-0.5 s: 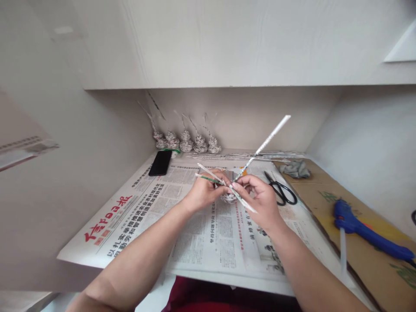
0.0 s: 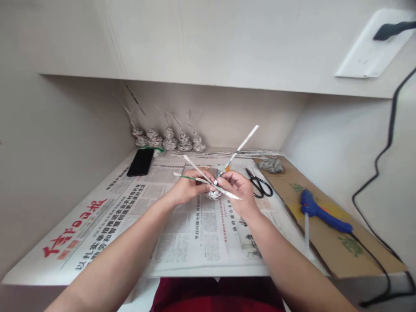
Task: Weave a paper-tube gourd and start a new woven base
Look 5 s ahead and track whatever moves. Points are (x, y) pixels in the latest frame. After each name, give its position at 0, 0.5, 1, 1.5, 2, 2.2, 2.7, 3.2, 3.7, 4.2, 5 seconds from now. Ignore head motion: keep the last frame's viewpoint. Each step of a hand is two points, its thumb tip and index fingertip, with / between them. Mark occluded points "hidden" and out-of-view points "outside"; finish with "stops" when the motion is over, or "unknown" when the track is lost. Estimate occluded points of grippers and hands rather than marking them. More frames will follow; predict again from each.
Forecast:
woven paper-tube gourd: (214, 191) (214, 183) (207, 185) (207, 188) (208, 190) (207, 191) (208, 191) (208, 190) (210, 192) stops
black scissors: (258, 184) (258, 184) (248, 185) (209, 209) (206, 223) (205, 220) (203, 222) (209, 221) (208, 220) (192, 222) (197, 222)
left hand: (218, 190)/(215, 184) (212, 180)/(207, 176) (213, 183)/(209, 179) (212, 186)/(210, 181) (213, 191)/(213, 183) (213, 191)/(213, 185) (214, 192)/(214, 186) (214, 185)/(211, 180) (215, 185)/(212, 177) (217, 186)/(214, 180) (218, 190)/(215, 182)
right hand: (219, 180)/(221, 184) (245, 182)/(245, 182) (257, 190)/(263, 189) (238, 208)/(238, 205) (232, 220)/(241, 217) (230, 221)/(240, 218) (227, 219)/(240, 221) (231, 219)/(241, 222) (228, 217)/(236, 220) (224, 213)/(237, 222) (224, 214)/(235, 223)

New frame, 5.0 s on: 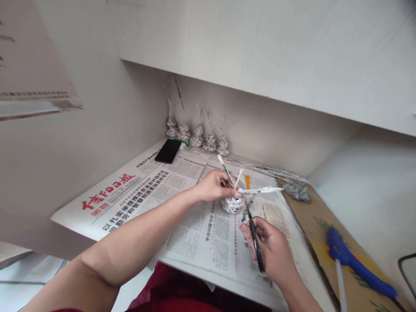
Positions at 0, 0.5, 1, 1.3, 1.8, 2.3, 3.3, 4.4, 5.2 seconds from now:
woven paper-tube gourd: (233, 202) (231, 203) (230, 204) (230, 204) (231, 205) (231, 206) (235, 210) stops
black scissors: (253, 230) (250, 221) (250, 221) (250, 221) (254, 225) (260, 226) (268, 233) (269, 232) (279, 238)
left hand: (244, 200)/(240, 191) (243, 199)/(239, 192) (243, 199)/(238, 192) (243, 200)/(238, 192) (242, 202)/(240, 195) (241, 204)/(241, 196) (244, 213)/(244, 206) (246, 218)/(242, 209) (244, 219)/(245, 213)
right hand: (242, 225)/(251, 238) (243, 225)/(254, 229) (243, 225)/(254, 231) (245, 225)/(254, 231) (246, 229)/(258, 235) (253, 229)/(266, 231) (258, 236)/(271, 240) (258, 236)/(273, 243) (273, 242)/(283, 240)

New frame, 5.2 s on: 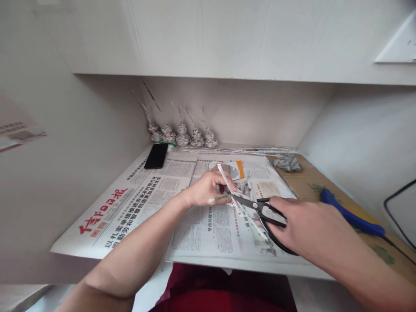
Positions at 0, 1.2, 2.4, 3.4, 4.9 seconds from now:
black scissors: (263, 211) (272, 199) stops
blue hot glue gun: (346, 214) (346, 214) (329, 211) (275, 228) (283, 235)
right hand: (268, 216)/(277, 212) (276, 202)/(279, 201) (323, 226)/(315, 221) (277, 234)/(273, 229) (284, 244)/(279, 237)

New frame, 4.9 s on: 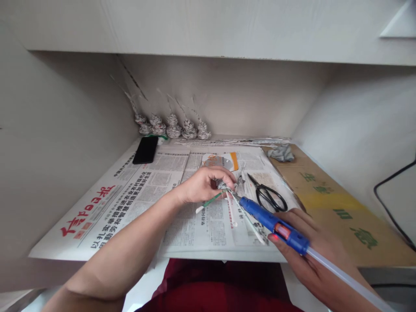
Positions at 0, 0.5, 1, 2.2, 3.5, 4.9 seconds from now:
blue hot glue gun: (276, 226) (275, 224) (277, 226) (276, 215) (274, 221) (311, 196)
right hand: (277, 235)/(272, 228) (276, 232)/(271, 226) (278, 234)/(274, 228) (274, 227)/(268, 216) (271, 229)/(274, 232) (307, 209)/(307, 192)

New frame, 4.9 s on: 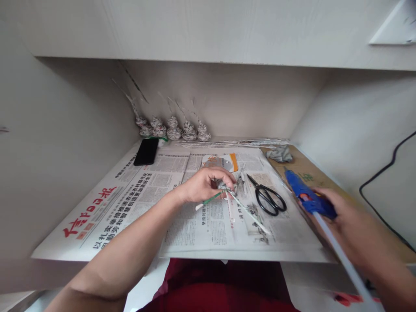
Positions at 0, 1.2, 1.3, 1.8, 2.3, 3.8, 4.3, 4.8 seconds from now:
woven paper-tube gourd: (223, 186) (219, 172) (217, 170) (214, 168) (216, 171) (223, 178) stops
blue hot glue gun: (309, 196) (321, 192) stops
left hand: (233, 198)/(234, 192) (230, 178)/(227, 172) (228, 175)/(225, 168) (227, 172)/(221, 166) (228, 175)/(222, 169) stops
right hand: (305, 209)/(305, 192) (230, 175)/(231, 174) (228, 171)/(229, 170) (226, 168)/(226, 168) (228, 173)/(228, 172) (230, 172)/(231, 174) stops

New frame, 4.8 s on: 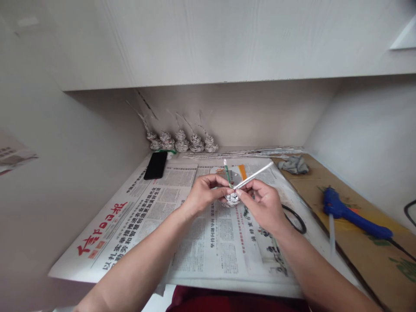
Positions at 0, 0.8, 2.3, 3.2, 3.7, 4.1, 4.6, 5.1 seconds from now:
woven paper-tube gourd: (231, 198) (231, 199) (234, 207) (230, 196) stops
left hand: (235, 191)/(229, 188) (235, 197)/(229, 191) (241, 208)/(234, 202) (234, 191)/(229, 187) (234, 191)/(228, 183) (234, 187)/(229, 185) (232, 183)/(229, 182) (231, 181)/(228, 185)
right hand: (237, 190)/(240, 192) (236, 194)/(236, 192) (238, 205)/(241, 202) (236, 190)/(235, 190) stops

